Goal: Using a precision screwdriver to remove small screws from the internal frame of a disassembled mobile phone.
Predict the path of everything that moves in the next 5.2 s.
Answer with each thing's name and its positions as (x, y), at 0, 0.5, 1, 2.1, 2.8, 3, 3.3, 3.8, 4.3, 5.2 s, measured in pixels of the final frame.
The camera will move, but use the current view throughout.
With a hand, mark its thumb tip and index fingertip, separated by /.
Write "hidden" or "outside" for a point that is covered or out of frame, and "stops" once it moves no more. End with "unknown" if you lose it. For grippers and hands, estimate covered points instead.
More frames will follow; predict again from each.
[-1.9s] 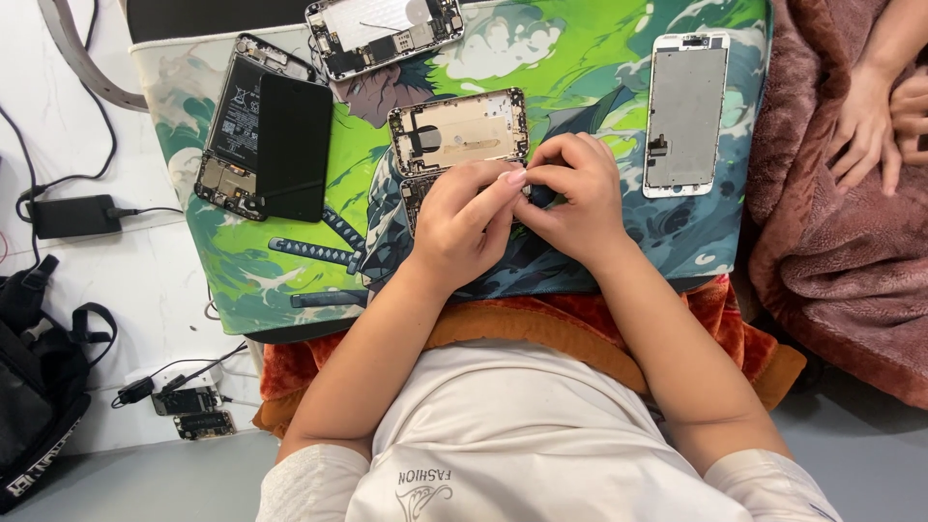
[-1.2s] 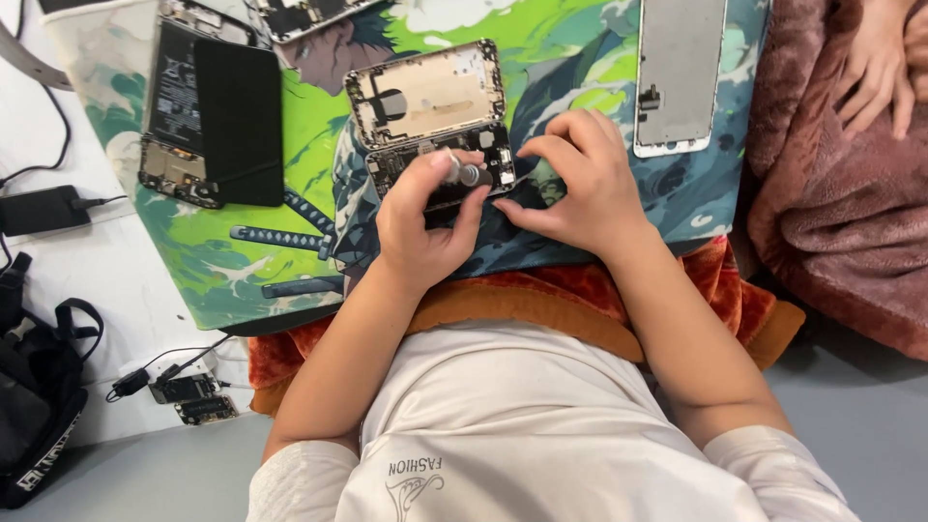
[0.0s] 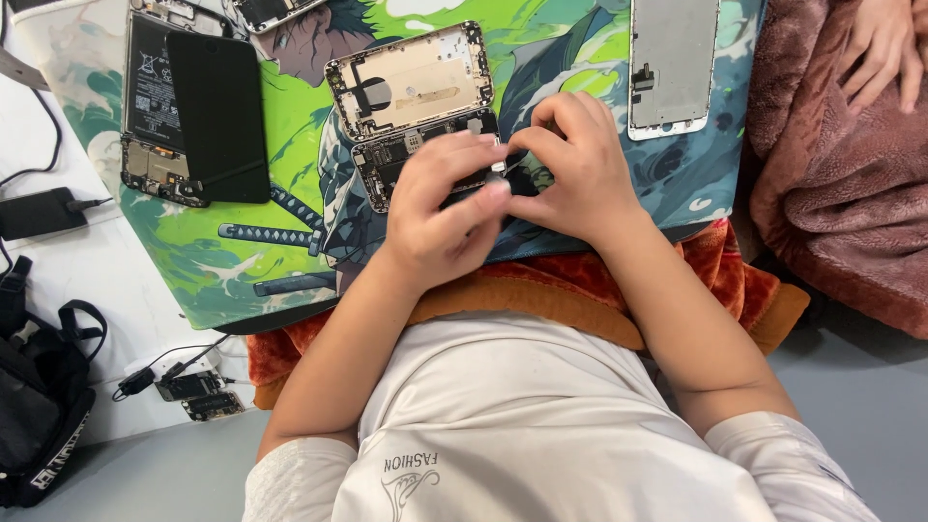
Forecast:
grey precision screwdriver: (494, 181) (495, 188) hidden (361, 94) (331, 99) (341, 85) (350, 79) (350, 78) (374, 88) (380, 99)
left hand: (492, 199)/(506, 188) (508, 194)/(509, 198) (507, 201)/(524, 209) (384, 106)/(317, 83) (349, 109)/(276, 93) (368, 93)/(292, 64) (375, 91)/(308, 60) (376, 89)/(309, 55) (401, 101)/(337, 68) (401, 111)/(343, 82)
right hand: (488, 172)/(518, 147) (486, 193)/(517, 150) (486, 176)/(520, 148) (478, 163)/(506, 143) (437, 85)/(436, 72) (463, 70)/(456, 57) (451, 77)/(450, 72) (432, 107)/(435, 93) (423, 101)/(434, 100) (431, 105)/(436, 103)

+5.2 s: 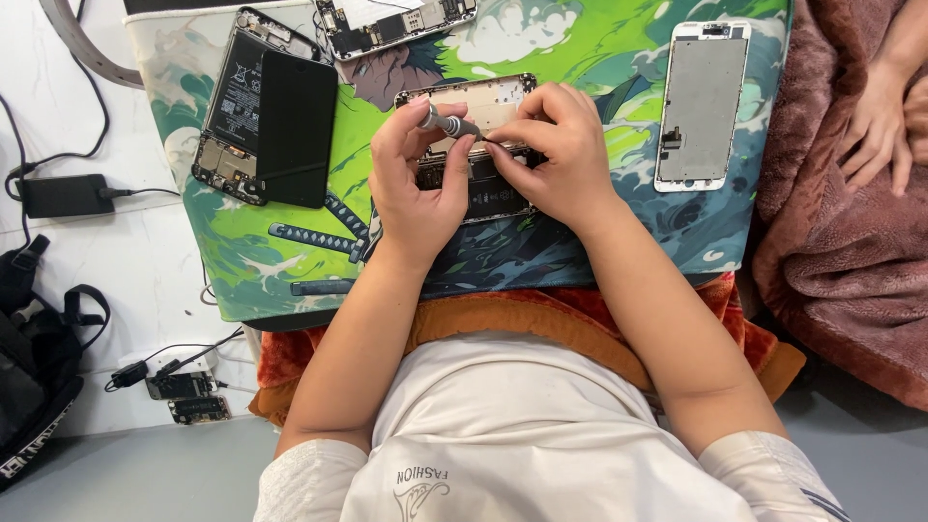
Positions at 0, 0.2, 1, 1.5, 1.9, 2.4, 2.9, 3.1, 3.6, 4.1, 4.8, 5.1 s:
grey precision screwdriver: (452, 126) (452, 125) (450, 127) (422, 158) (442, 151) (451, 155) (447, 151) (449, 153) (454, 161) stops
left hand: (465, 139)/(428, 108) (465, 139)/(427, 108) (465, 140)/(424, 113) (439, 169)/(407, 148) (457, 162)/(432, 142) (459, 165)/(447, 145) (455, 162)/(440, 141) (459, 161)/(444, 143) (473, 166)/(437, 138) (470, 172)/(428, 147) stops
right hand: (486, 138)/(491, 136) (486, 138)/(491, 137) (487, 139)/(492, 138) (528, 185)/(544, 147) (513, 216)/(550, 161) (513, 213)/(549, 162) (513, 214)/(549, 162) (513, 213)/(549, 162) (517, 193)/(533, 167) (489, 167)/(491, 170) (493, 168)/(499, 172) (492, 169)/(499, 171)

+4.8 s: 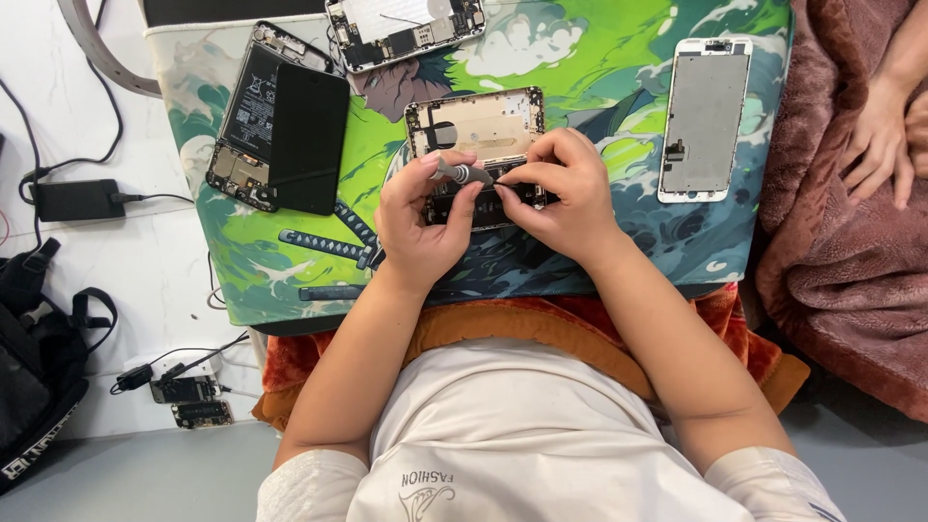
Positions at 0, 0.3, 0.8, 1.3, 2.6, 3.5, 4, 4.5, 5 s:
grey precision screwdriver: (463, 173) (460, 173) (469, 177) (477, 174) (465, 170) (467, 172) (445, 155) (454, 154) (462, 157)
left hand: (476, 182)/(436, 157) (476, 183)/(433, 156) (480, 182)/(449, 155) (491, 181)/(467, 144) (480, 181)/(444, 146) (483, 180)/(446, 144) (460, 165)/(420, 128) (465, 166)/(438, 126) (473, 168)/(451, 132)
right hand: (498, 178)/(505, 182) (498, 179)/(505, 181) (498, 181)/(502, 185) (496, 182)/(502, 186) (494, 186)/(501, 179) (496, 184)/(502, 179) (521, 211)/(540, 170) (519, 218)/(548, 185) (521, 216)/(550, 188)

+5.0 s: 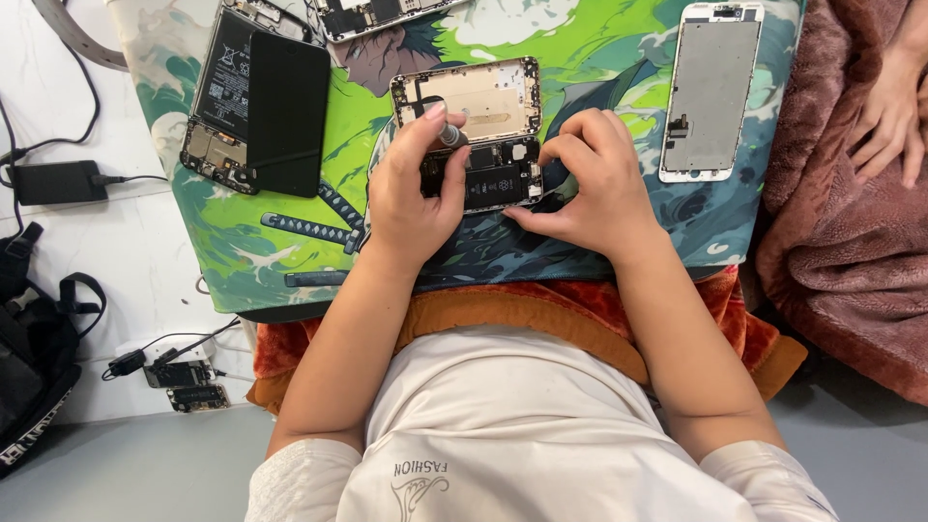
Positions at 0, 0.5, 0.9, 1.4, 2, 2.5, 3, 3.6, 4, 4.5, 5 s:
grey precision screwdriver: (451, 135) (458, 140) (465, 145) hidden hidden hidden (466, 143) (447, 131) (433, 122) (416, 111) (425, 115)
left hand: (463, 147)/(437, 107) (479, 154)/(481, 145) (469, 148)/(471, 118) (494, 159)/(481, 159) (479, 151)/(481, 118) (475, 153)/(484, 123) (471, 148)/(468, 114) (454, 154)/(467, 166) (472, 150)/(460, 163) (422, 127)/(383, 92) (436, 131)/(380, 93)
right hand: (514, 198)/(544, 167) (513, 198)/(551, 154) (513, 199)/(549, 152) (501, 201)/(552, 149) (512, 201)/(549, 152) (494, 200)/(501, 140) (495, 200)/(499, 139) (489, 199)/(542, 133) (486, 199)/(551, 139) (488, 203)/(553, 135) (487, 209)/(525, 132)

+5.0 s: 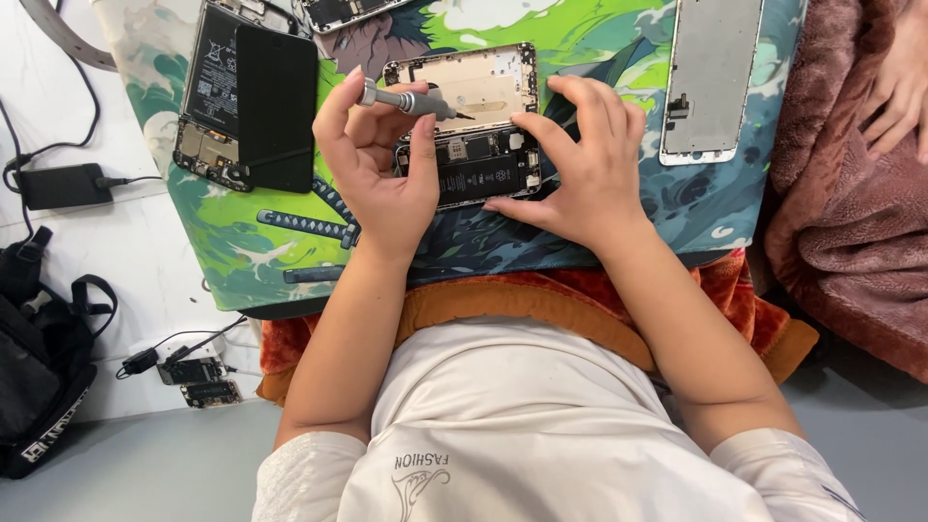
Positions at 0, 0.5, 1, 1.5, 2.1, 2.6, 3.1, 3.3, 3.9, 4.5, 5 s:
grey precision screwdriver: (413, 103) (447, 118) (450, 119) (450, 121) (451, 121) (452, 120) (459, 127) (498, 138) (523, 157) (529, 158) hidden
left hand: (426, 119)/(366, 82) (460, 136)/(408, 90) (462, 138)/(411, 96) (465, 140)/(412, 95) (463, 140)/(410, 95) (465, 140)/(414, 95) (480, 142)/(428, 96) (515, 149)/(480, 111) (526, 170)/(519, 142) (531, 169)/(530, 142) (564, 179)/(555, 178)
right hand: (484, 198)/(520, 118) (499, 140)/(508, 142) (500, 142)/(511, 144) (498, 144)/(510, 143) (496, 147)/(513, 137) (499, 145)/(512, 140) (528, 196)/(546, 132) (523, 186)/(549, 136) (521, 180)/(550, 138) (527, 178)/(550, 136) (539, 171)/(552, 139)

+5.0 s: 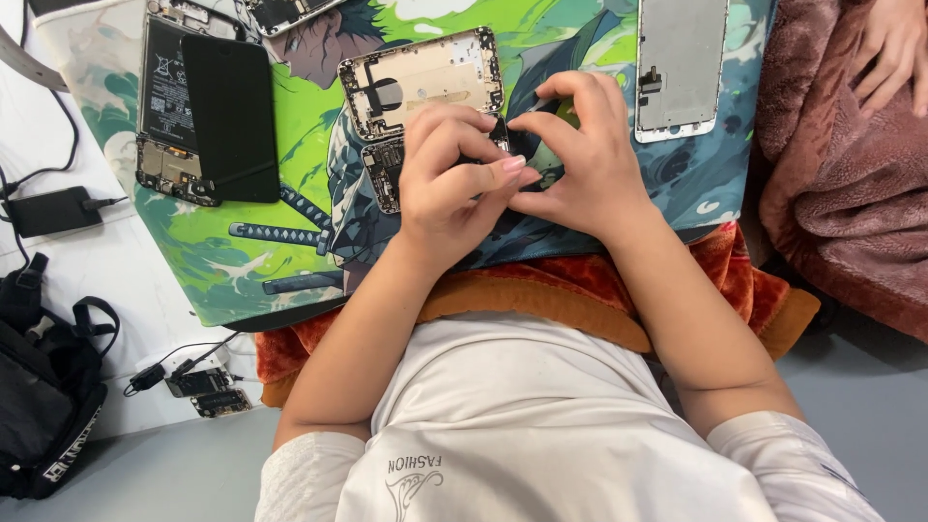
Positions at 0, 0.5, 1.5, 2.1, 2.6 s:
grey precision screwdriver: hidden hidden (402, 74) (395, 88) (406, 96)
left hand: (527, 168)/(515, 169) (506, 160)/(521, 175) (423, 94)/(370, 53) (427, 99)/(342, 62) (442, 114)/(362, 70)
right hand: (509, 161)/(518, 126) (501, 161)/(518, 125) (488, 182)/(514, 121) (482, 132)/(494, 103) (470, 117)/(473, 112)

